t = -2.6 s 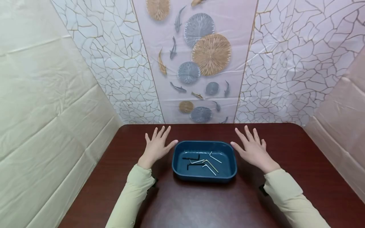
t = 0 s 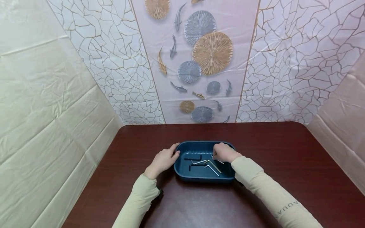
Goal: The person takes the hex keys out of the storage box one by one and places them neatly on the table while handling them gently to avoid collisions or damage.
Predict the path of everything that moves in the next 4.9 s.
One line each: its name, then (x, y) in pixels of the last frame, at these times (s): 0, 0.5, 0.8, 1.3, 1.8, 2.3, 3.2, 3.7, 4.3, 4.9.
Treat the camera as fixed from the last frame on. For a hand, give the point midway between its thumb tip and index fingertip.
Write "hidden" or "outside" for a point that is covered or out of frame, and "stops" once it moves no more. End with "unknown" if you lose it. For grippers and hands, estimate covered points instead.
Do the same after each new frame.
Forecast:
small silver hex key: (218, 160) (218, 161) (217, 161) (217, 150) (224, 146) (241, 137) (257, 138) (255, 147) (251, 152) (252, 154)
right hand: (218, 159) (218, 158) (218, 157) (218, 149) (222, 143) (240, 134) (255, 135) (253, 142) (249, 147) (250, 149)

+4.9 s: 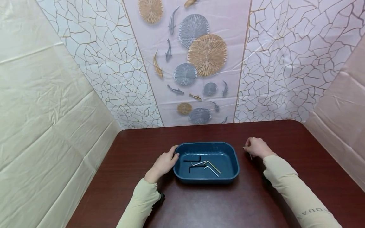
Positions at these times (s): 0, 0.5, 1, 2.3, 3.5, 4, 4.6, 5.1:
right hand: (248, 148) (249, 148) (249, 146) (210, 133) (208, 160) stops

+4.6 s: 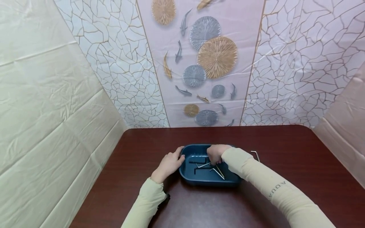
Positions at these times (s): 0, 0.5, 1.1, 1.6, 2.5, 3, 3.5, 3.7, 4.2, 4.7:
long gold-toned hex key: (218, 168) (218, 168) (214, 166) (214, 160) (238, 146) (258, 142) (266, 146) (267, 149) (266, 153) (266, 155)
right hand: (217, 163) (216, 163) (211, 159) (211, 153) (237, 139) (257, 135) (264, 139) (265, 142) (265, 146) (265, 147)

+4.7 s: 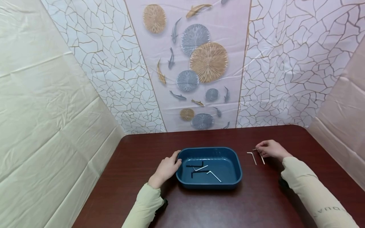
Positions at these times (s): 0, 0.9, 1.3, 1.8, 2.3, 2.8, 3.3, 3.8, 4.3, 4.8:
right hand: (260, 148) (260, 148) (260, 148) (260, 149) (260, 148) (259, 142) (241, 137) (224, 143) (216, 150) (212, 164)

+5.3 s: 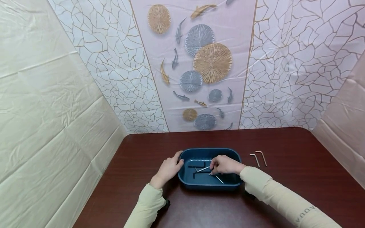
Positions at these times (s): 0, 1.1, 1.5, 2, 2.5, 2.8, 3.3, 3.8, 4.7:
thick silver hex key: (217, 177) (216, 177) (217, 176) (216, 174) (216, 167) (222, 157) (240, 148) (265, 141) (272, 151)
right hand: (214, 171) (215, 172) (215, 171) (214, 168) (215, 161) (220, 152) (239, 143) (262, 135) (270, 145)

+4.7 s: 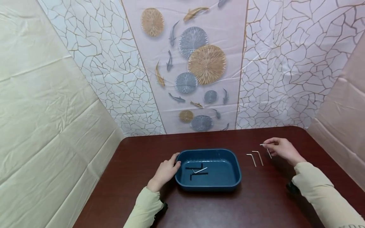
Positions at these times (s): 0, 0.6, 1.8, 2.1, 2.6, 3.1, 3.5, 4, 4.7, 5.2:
right hand: (265, 144) (266, 148) (266, 151) (267, 152) (267, 151) (268, 148) (259, 141) (233, 140) (209, 143) (201, 152)

